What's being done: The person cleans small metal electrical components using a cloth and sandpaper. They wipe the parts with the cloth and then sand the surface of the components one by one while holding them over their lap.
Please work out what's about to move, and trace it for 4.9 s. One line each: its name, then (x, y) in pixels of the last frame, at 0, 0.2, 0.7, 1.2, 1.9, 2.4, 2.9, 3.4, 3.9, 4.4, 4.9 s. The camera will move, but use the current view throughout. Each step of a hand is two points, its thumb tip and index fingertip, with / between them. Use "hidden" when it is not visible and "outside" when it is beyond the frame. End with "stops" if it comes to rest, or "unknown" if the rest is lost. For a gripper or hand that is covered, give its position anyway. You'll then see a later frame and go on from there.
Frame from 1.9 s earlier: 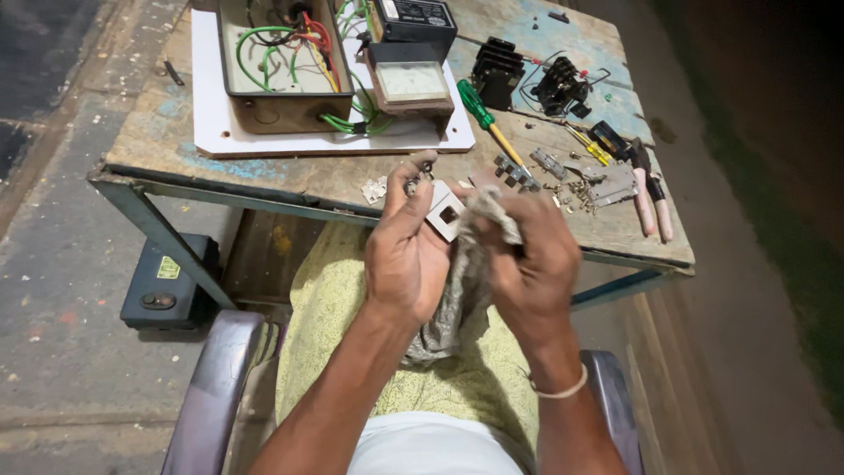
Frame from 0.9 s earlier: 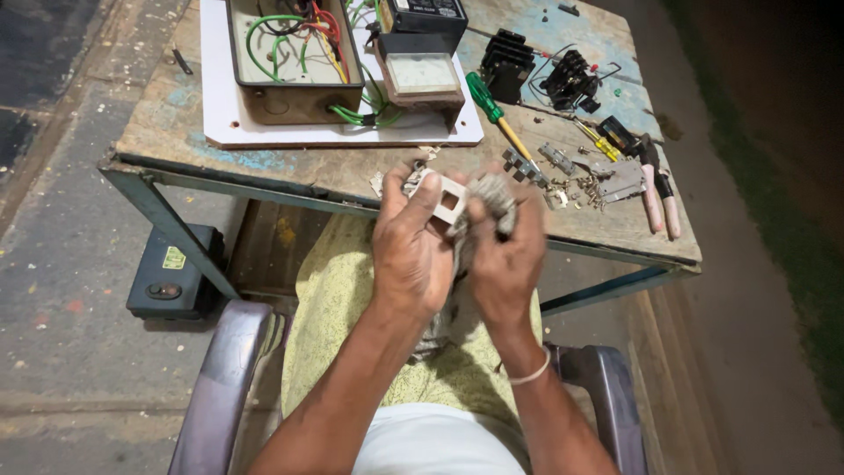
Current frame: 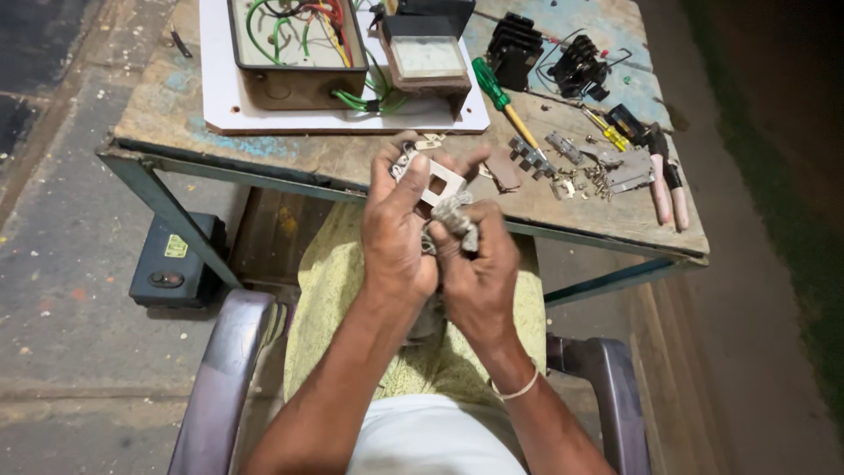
grey patterned cloth: (446, 244) (469, 236) (447, 251) (461, 251) (449, 262) (443, 282) (431, 306) (436, 292) (424, 301) (430, 310) (423, 315)
white square coil with wire leads: (437, 183) (445, 189) (439, 179) (484, 184) (451, 193) (442, 211) (429, 207) (425, 204) (429, 186) (434, 202) (428, 201)
left hand: (419, 166)/(414, 147) (430, 166)/(420, 150) (438, 170)/(420, 141) (457, 190)/(396, 127) (446, 185)/(460, 178) (428, 189)/(451, 180) (420, 179)/(431, 170) (419, 170)/(424, 166) (406, 191)/(433, 148) (407, 191)/(433, 153) (401, 183)/(428, 153)
right hand: (431, 220)/(448, 226) (477, 170)/(485, 189) (449, 200)/(453, 189) (522, 190)/(501, 189) (476, 199)/(484, 191) (472, 225)/(471, 209) (453, 234)/(454, 225) (458, 236)/(453, 233) (441, 207)/(444, 193) (455, 215)/(468, 173) (445, 224)/(440, 198)

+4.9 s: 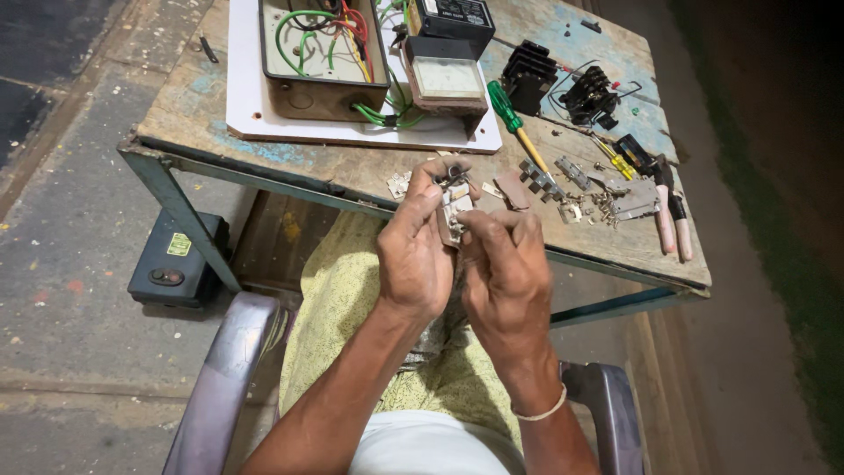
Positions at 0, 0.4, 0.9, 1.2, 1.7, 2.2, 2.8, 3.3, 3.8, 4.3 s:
grey patterned cloth: (443, 323) (448, 326) (451, 323) (453, 325) (458, 323) (464, 311) (457, 319) (463, 301) (462, 322) (457, 315)
white square coil with wire leads: (454, 211) (459, 213) (458, 216) (462, 217) (467, 220) (470, 219) (483, 207) (513, 209) (523, 210) (514, 216)
left hand: (429, 193)/(457, 165) (440, 198)/(469, 168) (443, 196)/(470, 166) (458, 200)/(479, 170) (466, 200)/(487, 170) (472, 199)/(492, 166) (500, 215)/(484, 182) (480, 201)/(486, 191) (500, 225)/(508, 209) (485, 219)/(486, 218)
right hand: (469, 235)/(467, 210) (477, 229)/(479, 213) (471, 237)/(472, 214) (477, 236)/(482, 215) (483, 222)/(493, 213) (486, 232)/(496, 217) (496, 231)/(494, 216) (520, 231)/(510, 196) (519, 231)/(514, 194) (515, 234)/(506, 202)

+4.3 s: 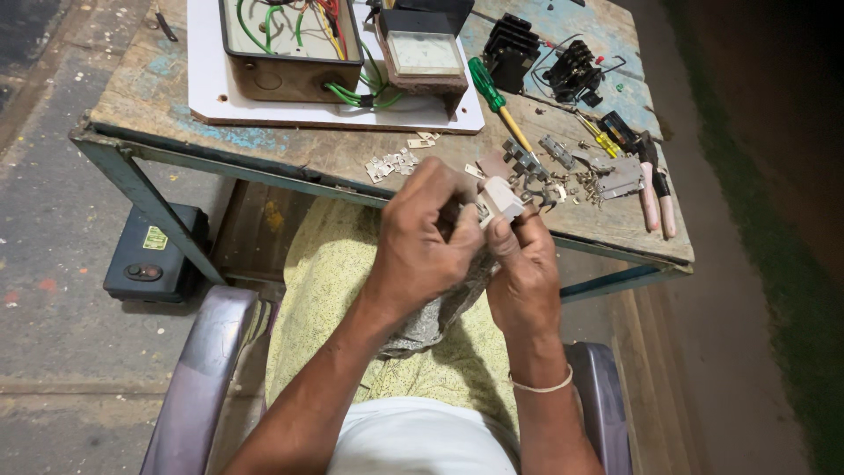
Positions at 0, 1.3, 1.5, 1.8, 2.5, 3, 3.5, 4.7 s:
grey patterned cloth: (442, 306) (448, 249) (465, 256) (443, 227) (476, 247) (465, 240) (469, 237) (493, 259)
white square coil with wire leads: (498, 202) (504, 197) (512, 207) (486, 213) (511, 207) (504, 205) (484, 216) (499, 223)
left hand: (468, 206)/(469, 205) (457, 180)/(458, 174) (486, 210)/(485, 201) (409, 170)/(412, 172) (480, 210)/(471, 206) (460, 207)/(474, 193) (489, 211)/(449, 192) (500, 215)/(508, 229)
right hand: (500, 221)/(491, 188) (507, 204)/(489, 198) (508, 211)/(491, 211) (490, 224)/(475, 233) (504, 207)/(493, 221) (496, 218)/(487, 206) (488, 238)/(498, 207) (502, 238)/(508, 197)

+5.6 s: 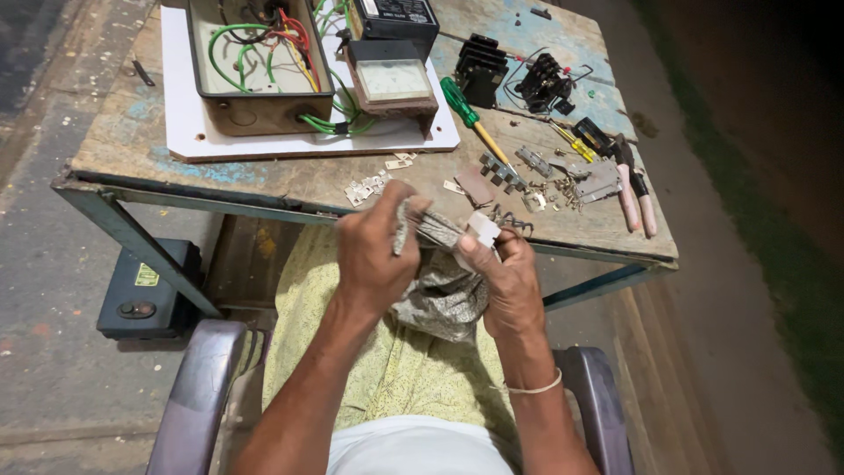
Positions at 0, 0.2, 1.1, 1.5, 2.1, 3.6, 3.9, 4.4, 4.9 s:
grey patterned cloth: (440, 270) (441, 272) (465, 274) (466, 283) (552, 264) (456, 249) (516, 296) (460, 243) (454, 245)
white square coil with wire leads: (480, 232) (480, 227) (492, 228) (450, 228) (436, 223) (439, 227) (434, 216) (444, 212) (445, 209)
left hand: (425, 204)/(424, 205) (411, 200)/(407, 202) (463, 254)/(448, 215) (473, 254)/(457, 201) (464, 249)/(451, 198) (464, 237)/(451, 197) (455, 228)/(440, 200) (446, 211)/(455, 191) (433, 206)/(463, 193)
right hand: (469, 245)/(477, 227) (465, 241)/(469, 227) (484, 239)/(476, 230) (481, 252)/(471, 229) (621, 223)/(595, 216) (475, 220)/(469, 206) (517, 249)/(520, 238) (473, 223)/(476, 203) (472, 237)/(471, 215)

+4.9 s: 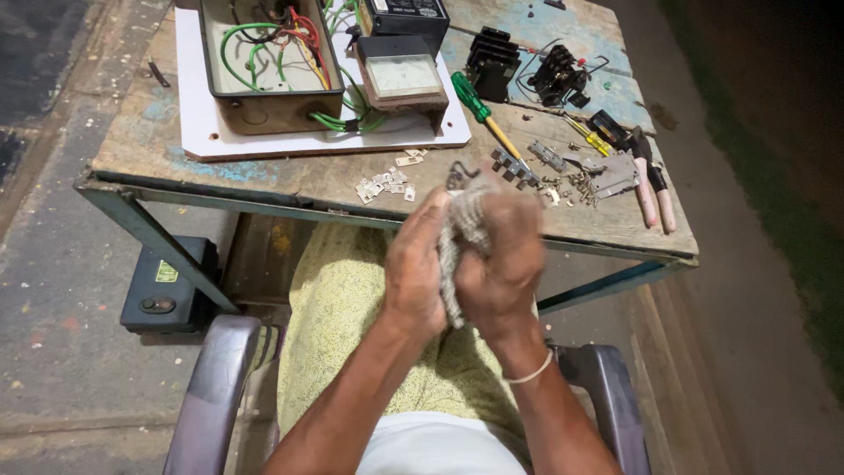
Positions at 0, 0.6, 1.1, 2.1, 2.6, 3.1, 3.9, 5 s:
grey patterned cloth: (460, 240) (450, 277) (568, 271) (613, 277) (602, 277) (599, 285) (635, 278) (651, 170)
white square coil with wire leads: (451, 205) (452, 205) (447, 176) (529, 113) stops
left hand: (439, 201)/(469, 188) (430, 194)/(456, 189) (460, 188)/(447, 154) (520, 126)/(532, 108) (520, 138)/(535, 116) (519, 193)/(532, 172) (541, 205)/(543, 186) (562, 157)/(585, 134)
right hand: (479, 232)/(477, 210) (462, 264)/(453, 237) (602, 224)/(605, 222) (592, 228)/(591, 218) (590, 227)/(586, 218) (597, 233)/(609, 232) (642, 243)/(630, 250) (570, 167)/(568, 142)

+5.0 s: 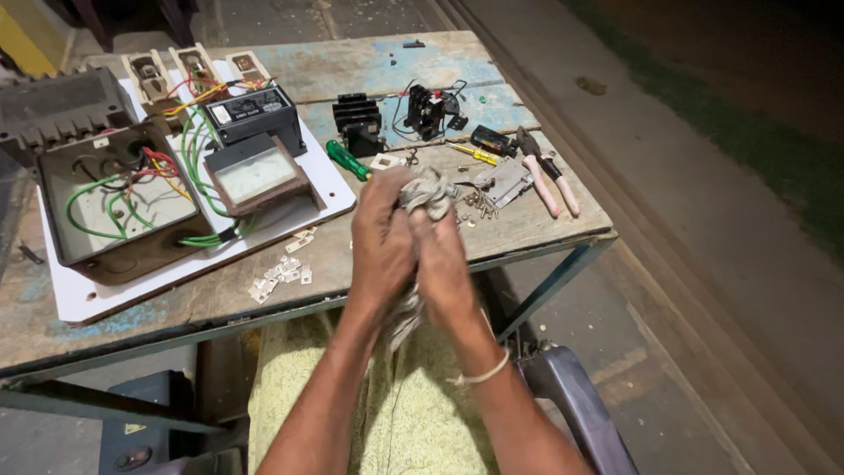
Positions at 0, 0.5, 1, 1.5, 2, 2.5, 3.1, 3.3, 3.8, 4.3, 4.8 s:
grey patterned cloth: (422, 218) (424, 130) (413, 147) (428, 148) stops
flat grey plate: (504, 182) (504, 182) (503, 177) (503, 172) (518, 166) (457, 151) stops
left hand: (410, 199)/(422, 171) (398, 230)/(405, 205) (396, 247)/(399, 225) (391, 254)/(394, 227) (398, 254)/(391, 233) (401, 256)/(392, 234) (402, 255)/(393, 228) (405, 253)/(394, 216) (390, 249)/(360, 218) (396, 230)/(379, 220) (367, 203)/(377, 211)
right hand: (421, 205)/(420, 179) (439, 141)/(444, 128) (443, 161)/(430, 132) (499, 184)/(508, 153) (532, 147)/(533, 143) (479, 135)/(483, 128) (466, 197)/(468, 193) (458, 220)/(458, 203) (462, 218)/(470, 210) (469, 203)/(464, 192) (443, 212)/(430, 209)

